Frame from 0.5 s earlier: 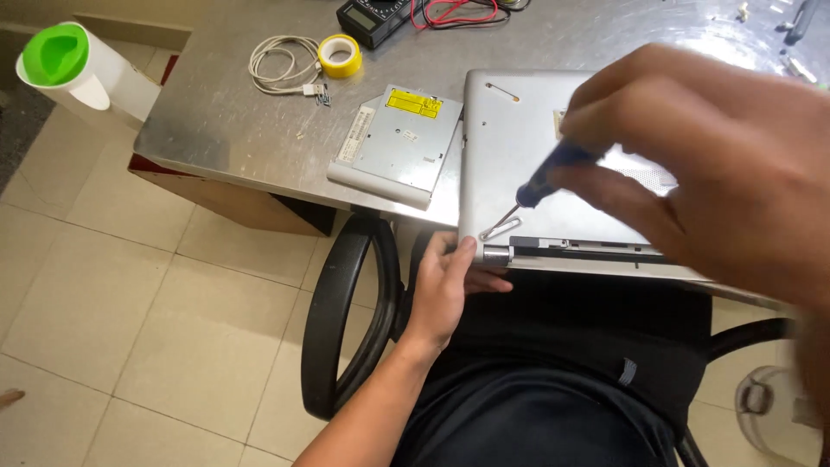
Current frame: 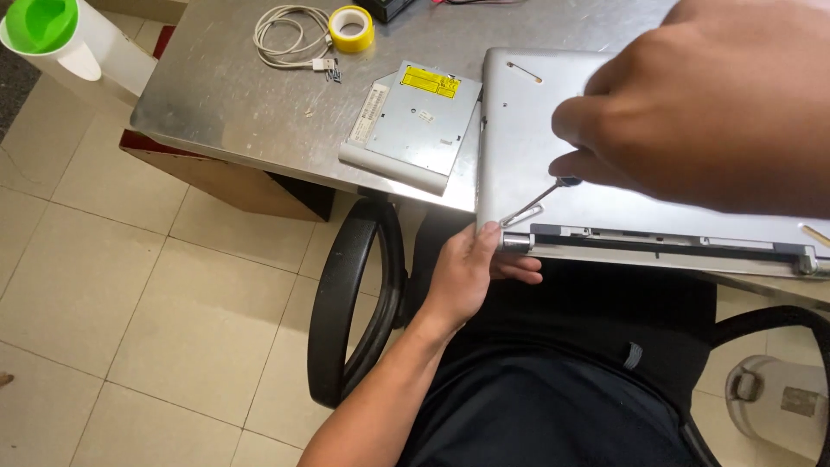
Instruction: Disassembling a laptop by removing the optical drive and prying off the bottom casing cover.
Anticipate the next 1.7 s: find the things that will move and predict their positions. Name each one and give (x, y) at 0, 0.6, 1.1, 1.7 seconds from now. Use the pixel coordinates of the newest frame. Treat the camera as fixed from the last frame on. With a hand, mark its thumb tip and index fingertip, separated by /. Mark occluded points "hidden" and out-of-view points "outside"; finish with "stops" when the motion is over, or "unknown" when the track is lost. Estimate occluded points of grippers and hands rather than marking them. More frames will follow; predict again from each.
blue-handled screwdriver: (568, 179) (556, 173) (552, 179) (557, 165)
left hand: (497, 223)/(517, 238) (514, 229)/(512, 208) (522, 213)/(527, 204) (527, 208)/(532, 206)
right hand: (564, 171)/(629, 135) (556, 125)/(586, 107) (567, 168)/(584, 138) (571, 174)/(592, 130)

